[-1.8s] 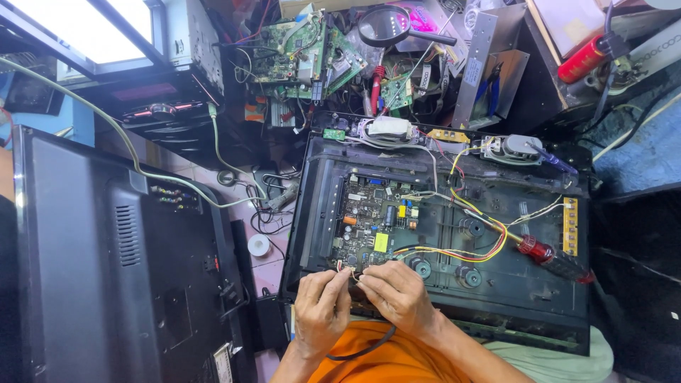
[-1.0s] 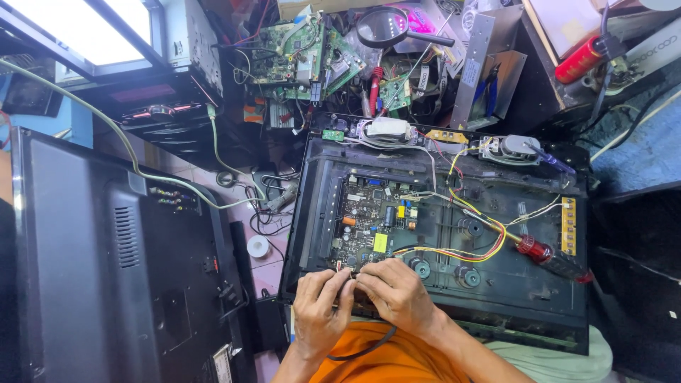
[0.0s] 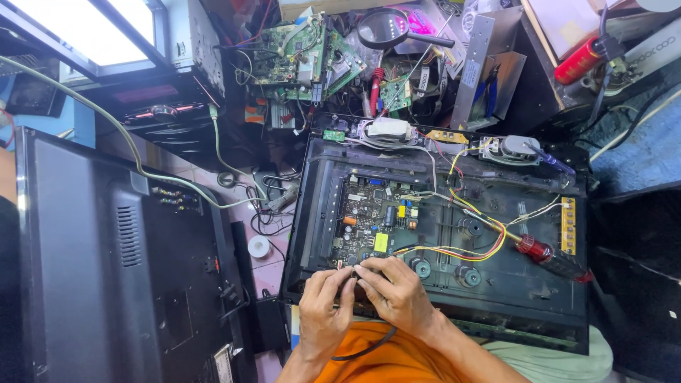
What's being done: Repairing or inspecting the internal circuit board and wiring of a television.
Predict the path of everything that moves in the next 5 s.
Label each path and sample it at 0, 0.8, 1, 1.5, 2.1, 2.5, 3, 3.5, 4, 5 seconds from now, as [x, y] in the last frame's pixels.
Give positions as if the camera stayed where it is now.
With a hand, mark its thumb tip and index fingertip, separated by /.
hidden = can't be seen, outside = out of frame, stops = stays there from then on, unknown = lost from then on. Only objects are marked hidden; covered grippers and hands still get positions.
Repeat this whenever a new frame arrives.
left hand: [352, 285]/[351, 268] [350, 283]/[353, 271] [341, 267]/[332, 256] [351, 264]/[346, 192] [347, 268]/[352, 197] stops
right hand: [364, 284]/[358, 269] [361, 276]/[360, 269] [361, 276]/[360, 269] [362, 276]/[361, 269] [362, 274]/[362, 268] stops

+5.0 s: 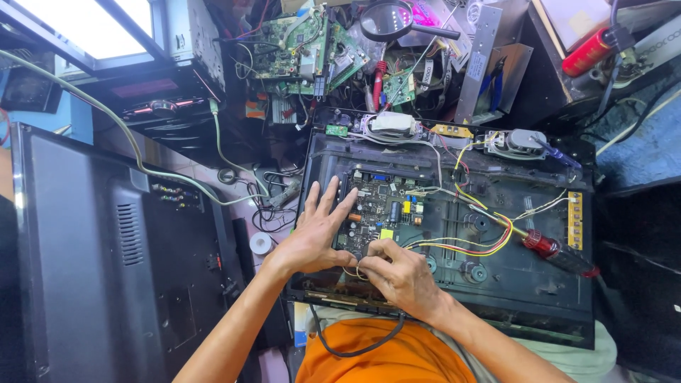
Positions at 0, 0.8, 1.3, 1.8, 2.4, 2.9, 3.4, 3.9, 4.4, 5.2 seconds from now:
left hand: [348, 266]/[354, 193] [349, 266]/[353, 193] [345, 258]/[352, 195] [343, 257]/[352, 196] [344, 257]/[352, 195] [344, 256]/[352, 195] [350, 259]/[353, 193] [353, 257]/[355, 193] [352, 257]/[354, 194] [340, 241]/[351, 197]
right hand: [366, 269]/[363, 264] [365, 269]/[364, 264] [366, 270]/[365, 265] [367, 269]/[365, 264] [365, 266]/[363, 260] [366, 268]/[362, 262] [364, 266]/[361, 264] [362, 273]/[360, 272] [372, 272]/[369, 269] [381, 265]/[380, 262]

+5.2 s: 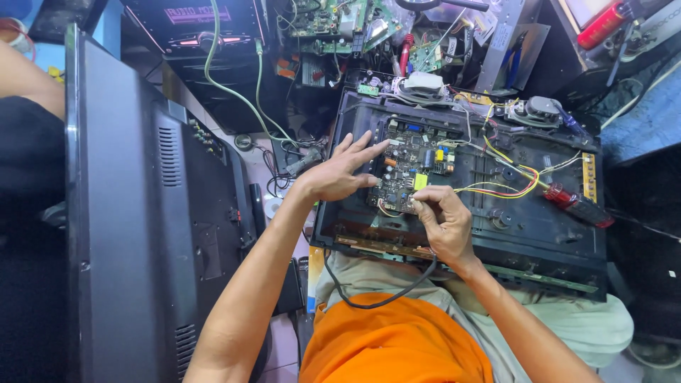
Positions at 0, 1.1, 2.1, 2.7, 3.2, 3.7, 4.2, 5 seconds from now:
left hand: [374, 182]/[386, 143] [376, 183]/[389, 144] [377, 181]/[390, 143] [374, 180]/[385, 142] [370, 186]/[383, 144] [395, 219]/[387, 206] [388, 218]/[389, 206] [401, 223]/[401, 213]
right hand: [415, 201]/[415, 197] [402, 204]/[397, 204] [400, 205]/[396, 204] [397, 203]/[394, 203] [398, 213]/[395, 205] [396, 216]/[403, 207] [398, 211]/[402, 200] [406, 216]/[406, 207]

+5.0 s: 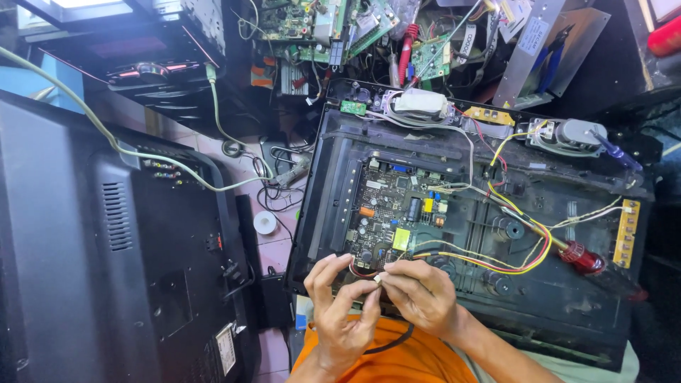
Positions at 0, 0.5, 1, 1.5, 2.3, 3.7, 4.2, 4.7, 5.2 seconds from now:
left hand: [377, 293]/[375, 285] [403, 300]/[397, 296] [421, 303]/[428, 305] [412, 296]/[416, 296] [357, 289]/[364, 277] [359, 261]/[360, 261] [366, 266]/[360, 246] [355, 262]/[356, 249] [353, 276]/[352, 269]
right hand: [385, 281]/[383, 274] [400, 292]/[406, 289] [433, 311]/[439, 305] [419, 301]/[425, 296] [374, 295]/[371, 287] [378, 255]/[371, 243] [375, 248]/[369, 242] [366, 251]/[360, 244] [370, 266]/[360, 258]

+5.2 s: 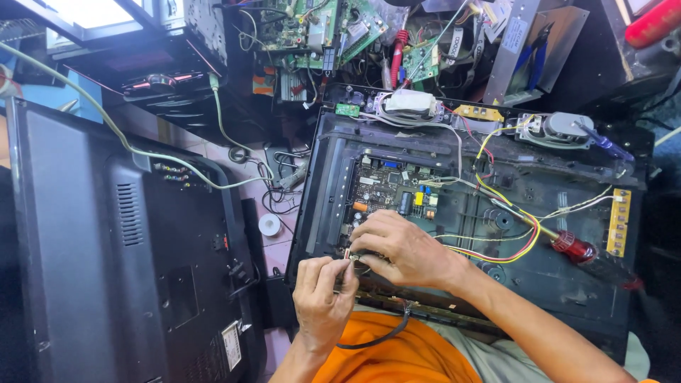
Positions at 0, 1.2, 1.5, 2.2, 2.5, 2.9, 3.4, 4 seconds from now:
left hand: [349, 269]/[347, 261] [353, 273]/[356, 256] stops
right hand: [366, 259]/[356, 251] [381, 279]/[370, 263] [383, 278]/[368, 264] [380, 285]/[367, 263] [381, 285]/[367, 263] [380, 284]/[369, 264] [376, 281]/[368, 259] [399, 274]/[391, 258]

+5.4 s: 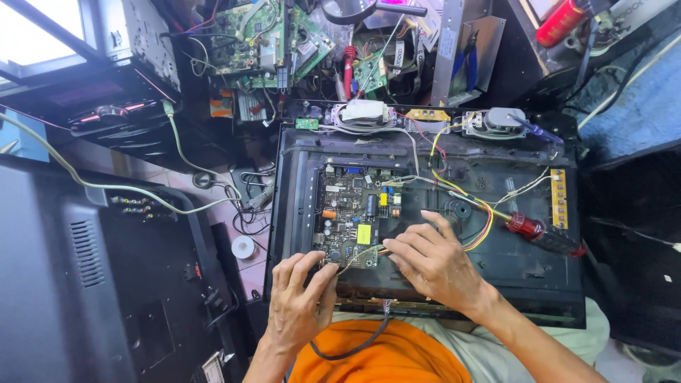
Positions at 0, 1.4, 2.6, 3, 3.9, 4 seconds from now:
multicolored wire harness with white connector: [468, 246] [474, 249] [492, 222] [499, 205] stops
left hand: [330, 282]/[334, 265] [363, 270]/[356, 264] [368, 271]/[359, 258] [403, 250]/[403, 228] [399, 243]/[409, 222] [399, 241]/[408, 223]
right hand: [396, 256]/[388, 243] [394, 261]/[395, 261] [424, 243]/[410, 228] [438, 230]/[429, 220] [436, 260]/[440, 224] [437, 260]/[439, 224]

